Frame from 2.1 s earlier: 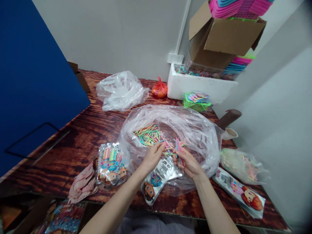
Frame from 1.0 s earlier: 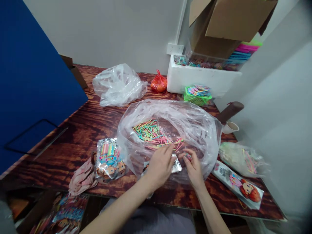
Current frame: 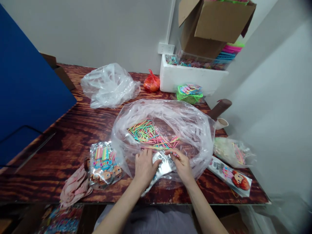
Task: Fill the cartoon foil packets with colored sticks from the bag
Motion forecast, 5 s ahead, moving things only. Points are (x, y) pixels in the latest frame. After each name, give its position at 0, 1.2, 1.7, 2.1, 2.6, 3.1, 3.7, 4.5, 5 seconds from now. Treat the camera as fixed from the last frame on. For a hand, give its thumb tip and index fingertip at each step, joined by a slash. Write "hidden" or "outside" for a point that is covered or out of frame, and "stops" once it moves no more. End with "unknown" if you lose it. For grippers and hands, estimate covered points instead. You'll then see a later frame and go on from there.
cartoon foil packet: (157, 169) (144, 167) (131, 169) (133, 170) (136, 172) (141, 174) (137, 176) (108, 175) (105, 163)
bunch of colored sticks: (175, 155) (176, 151) (168, 141) (168, 142) (170, 142) (157, 142) (145, 161) (112, 168) (105, 154)
left hand: (157, 159)/(154, 152) (138, 149)/(142, 149) (137, 153)/(136, 157) (139, 158)/(139, 159) (142, 158)/(147, 161) (146, 162)/(150, 161) (144, 164)/(146, 158) (103, 163)/(106, 161) (99, 151)/(99, 150)
right hand: (171, 154)/(165, 153) (170, 150)/(168, 150) (167, 141)/(164, 143) (169, 143)/(166, 144) (168, 139)/(167, 139) (157, 135)/(154, 140) (148, 151)/(146, 151) (143, 154)/(139, 149) (165, 145)/(165, 142)

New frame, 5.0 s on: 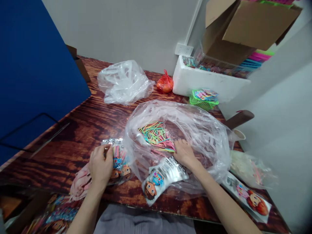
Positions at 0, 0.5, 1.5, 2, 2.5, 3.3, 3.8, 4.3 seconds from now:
cartoon foil packet: (159, 179) (159, 179) (159, 179) (159, 179) (159, 179) (156, 175) (149, 171) (150, 174)
bunch of colored sticks: hidden (179, 140) (186, 142) (189, 147) (198, 162) (189, 165) (185, 164) (184, 163)
left hand: (111, 148)/(111, 147) (123, 152)/(121, 144) (177, 142)/(178, 130) (186, 154)/(188, 145) (162, 170)/(162, 160) (153, 157)/(155, 159) (150, 158)/(151, 159) (152, 161)/(154, 162)
right hand: (175, 150)/(175, 147) (183, 142)/(182, 145) (183, 145)/(182, 147) (188, 152)/(187, 155) (194, 160)/(188, 159) (182, 163)/(176, 161) (180, 163)/(174, 162) (178, 163)/(172, 161)

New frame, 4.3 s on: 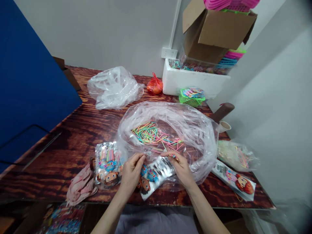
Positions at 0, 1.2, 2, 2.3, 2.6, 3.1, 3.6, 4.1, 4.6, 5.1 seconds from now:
cartoon foil packet: (143, 170) (152, 176) (148, 175) (149, 173) (150, 174) (146, 176) (113, 164) (115, 163) (113, 163) (105, 164)
bunch of colored sticks: (174, 156) (161, 154) (149, 168) (149, 164) (149, 166) (147, 168) (112, 155) (114, 154) (113, 154) (109, 155)
single pink stick: hidden hidden hidden (163, 141) (156, 152) (148, 166) hidden hidden hidden hidden
left hand: (144, 157)/(147, 158) (153, 163)/(157, 165) (146, 162)/(149, 161) (146, 161)/(150, 160) (149, 161)/(152, 161) (146, 162)/(147, 163) (108, 152)/(109, 150) (109, 151)/(109, 148) (110, 151)/(109, 148) (118, 151)/(117, 143)
right hand: (169, 156)/(163, 156) (160, 152)/(158, 155) (161, 139)/(157, 140) (163, 138)/(163, 138) (162, 144)/(165, 138) (150, 157)/(150, 160) (181, 145)/(175, 140) (176, 139)/(175, 142) (152, 138)/(153, 138) (159, 134)/(164, 137)

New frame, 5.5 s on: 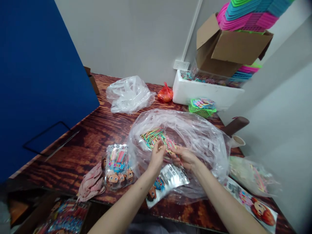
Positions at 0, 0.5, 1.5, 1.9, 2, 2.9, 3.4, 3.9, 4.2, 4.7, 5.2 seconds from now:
cartoon foil packet: (161, 183) (161, 183) (161, 183) (162, 179) (161, 179) (151, 176) (152, 176) (152, 176) (153, 177) (155, 180) (156, 180)
bunch of colored sticks: (170, 147) (174, 153) (183, 156) (187, 160) (187, 162) (183, 167) (182, 167) (182, 167) (182, 167) (180, 163) (179, 163)
left hand: (165, 144)/(163, 141) (171, 145)/(171, 141) (162, 171)/(162, 175) (160, 167)/(162, 167) (159, 166)/(163, 162) (152, 162)/(154, 164) (153, 163)/(155, 164) (154, 163)/(156, 166) (154, 164)/(156, 166) (154, 167)/(158, 169) (155, 169)/(158, 171)
right hand: (170, 149)/(171, 152) (173, 151)/(172, 152) (183, 157)/(181, 160) (183, 158)/(178, 157) (182, 160)/(177, 158) (177, 165)/(170, 162) (177, 166)/(170, 163) (176, 166)/(170, 163) (176, 166)/(169, 164) (173, 162)/(168, 160) (172, 161)/(168, 159)

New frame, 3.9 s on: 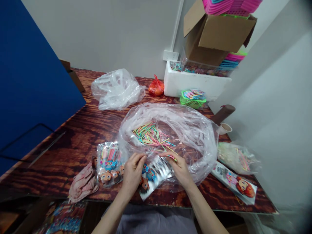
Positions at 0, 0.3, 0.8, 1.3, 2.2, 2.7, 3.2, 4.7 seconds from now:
cartoon foil packet: (145, 170) (146, 171) (147, 173) (148, 173) (143, 176) (115, 176) (112, 163) (105, 163)
bunch of colored sticks: (173, 157) (173, 158) (171, 154) (170, 154) (146, 166) (120, 167) (113, 155) (108, 153)
left hand: (145, 157)/(148, 159) (145, 158)/(148, 160) (146, 161)/(150, 162) (146, 162)/(150, 164) (142, 164)/(145, 162) (115, 163)/(114, 162) (106, 150)/(101, 146) (155, 170)/(153, 160)
right hand: (166, 157)/(161, 155) (167, 157)/(161, 156) (164, 154)/(159, 153) (163, 152)/(159, 152) (143, 159)/(140, 147) (150, 139)/(152, 140) (147, 140)/(147, 140) (180, 155)/(179, 153)

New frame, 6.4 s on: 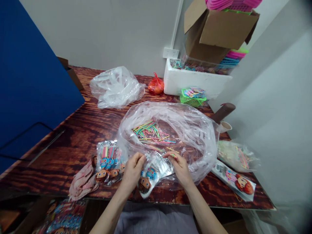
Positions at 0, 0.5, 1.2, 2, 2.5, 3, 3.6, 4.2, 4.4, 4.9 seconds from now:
cartoon foil packet: (145, 170) (146, 169) (149, 174) (124, 175) (113, 160) (106, 164) stops
bunch of colored sticks: (174, 156) (173, 155) (164, 145) (128, 164) (113, 154) (109, 153) stops
bunch of colored sticks: hidden hidden hidden hidden hidden (155, 127) (172, 152) (184, 157) (184, 158) (178, 147)
left hand: (145, 157)/(142, 164) (145, 157)/(146, 159) (150, 162)/(154, 165) (120, 156)/(122, 156) (108, 150)/(107, 148) (122, 149)/(122, 141) (156, 152)/(159, 149) (155, 167)/(153, 158) (152, 162)/(153, 162) (149, 158)/(151, 160)
right hand: (169, 156)/(165, 157) (169, 156)/(165, 157) (165, 139)/(163, 141) (145, 133)/(140, 133) (147, 126)/(146, 127) (154, 131)/(156, 135) (170, 155)/(169, 156) (180, 157)/(178, 159) (180, 158)/(178, 161) (177, 149)/(174, 151)

